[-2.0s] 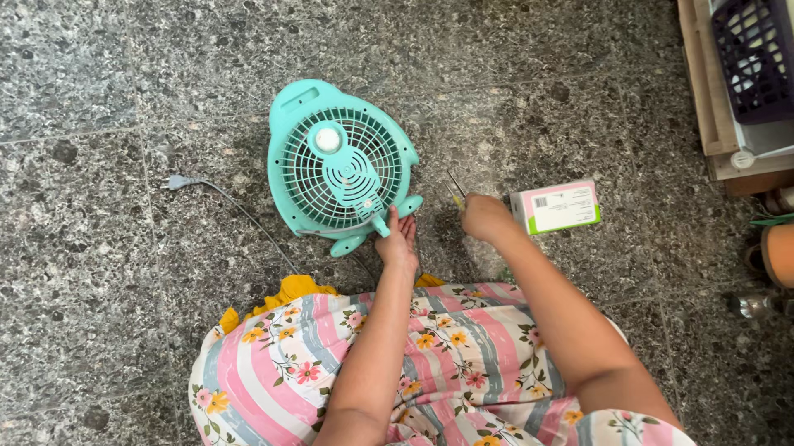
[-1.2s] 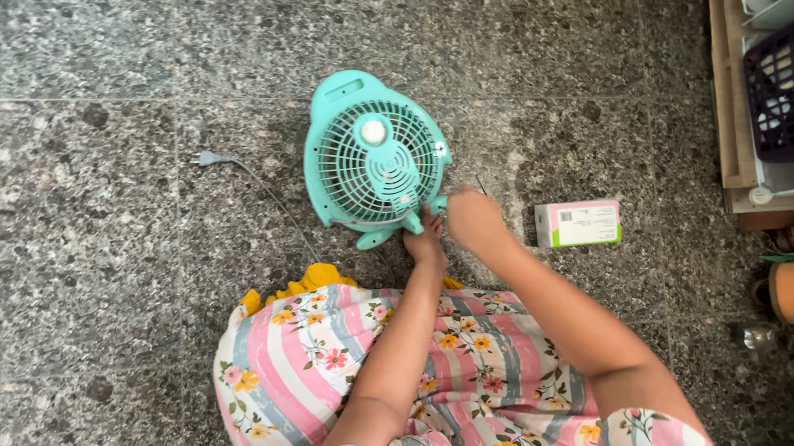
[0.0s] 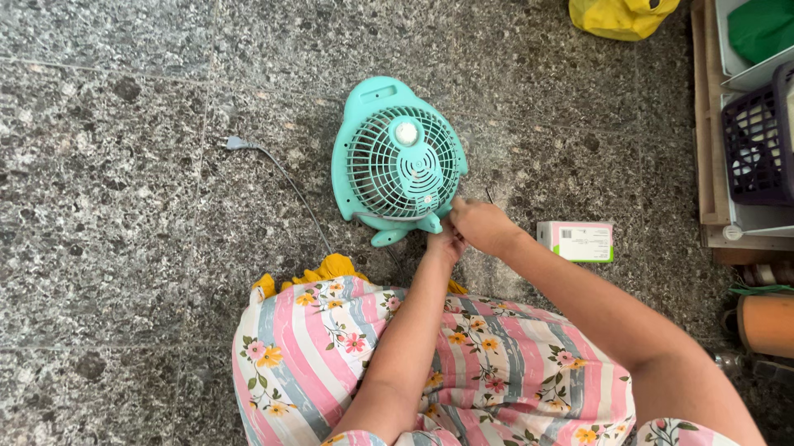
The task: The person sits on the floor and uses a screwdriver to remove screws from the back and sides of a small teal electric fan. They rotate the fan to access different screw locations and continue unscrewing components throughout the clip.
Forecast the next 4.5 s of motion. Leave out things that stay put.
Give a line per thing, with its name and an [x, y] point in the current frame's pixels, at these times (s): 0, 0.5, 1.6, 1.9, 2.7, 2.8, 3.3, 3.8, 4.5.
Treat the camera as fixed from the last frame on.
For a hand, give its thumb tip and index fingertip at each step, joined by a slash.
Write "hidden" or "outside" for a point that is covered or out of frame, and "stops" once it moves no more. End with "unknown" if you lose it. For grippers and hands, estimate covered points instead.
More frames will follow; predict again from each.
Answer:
small teal electric fan: [398, 161] [398, 156] [399, 158] [400, 159] [385, 145] [382, 146] [379, 148] [406, 145] [455, 138]
short yellow and clear screwdriver: hidden hidden hidden [458, 208] [499, 239] stops
long thin screwdriver with olive handle: [489, 196] [489, 196] [489, 196] [489, 196] [489, 196] [493, 204] [536, 183] [550, 207] [666, 282]
left hand: [453, 208]/[459, 210] [451, 202]/[459, 206] [456, 195]/[455, 199] [454, 203]/[460, 204] [423, 195]/[426, 201] [422, 195]/[420, 202] [423, 191]/[426, 188] [467, 210]/[454, 191] [522, 237]/[489, 198]
right hand: [463, 229]/[463, 220] [473, 221]/[476, 217] [468, 226]/[464, 216] [463, 214]/[470, 218] [489, 221]/[503, 217] [495, 216]/[511, 208] [526, 180]/[525, 173] [574, 209]/[568, 205] [698, 310]/[694, 295]

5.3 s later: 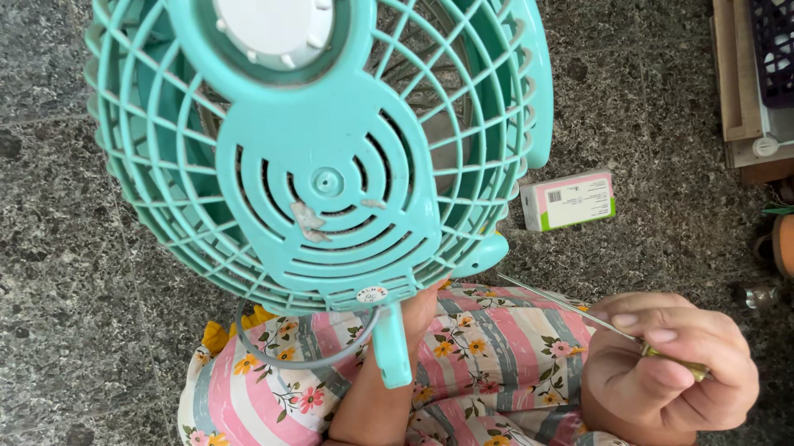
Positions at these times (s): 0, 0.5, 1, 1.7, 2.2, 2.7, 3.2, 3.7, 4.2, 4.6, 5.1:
small teal electric fan: [323, 155] [331, 119] [327, 77] [346, 53] [370, 120] [368, 111] [359, 110] [358, 109] [360, 108] [357, 119] [360, 110]
long thin screwdriver with olive handle: [614, 330] [563, 345] [520, 348] [452, 204] [434, 178] [426, 195] hidden hidden hidden hidden hidden
left hand: [442, 278]/[418, 236] [389, 215]/[418, 176] [437, 240]/[403, 198] [408, 177]/[389, 151] [417, 173]/[414, 162] [401, 176]/[398, 180] [409, 175]/[411, 180] [416, 182]/[419, 179] [414, 176]/[412, 175] [413, 175]/[418, 174] [417, 179]/[419, 172]
right hand: [680, 374]/[670, 328] [571, 335]/[582, 324] [541, 371]/[526, 367] [454, 218]/[440, 203] [435, 177]/[432, 167] [438, 200]/[424, 198] [424, 208]/[413, 211] [413, 201]/[416, 196] [414, 207]/[419, 204] [403, 222]/[407, 214] [406, 208]/[414, 205]

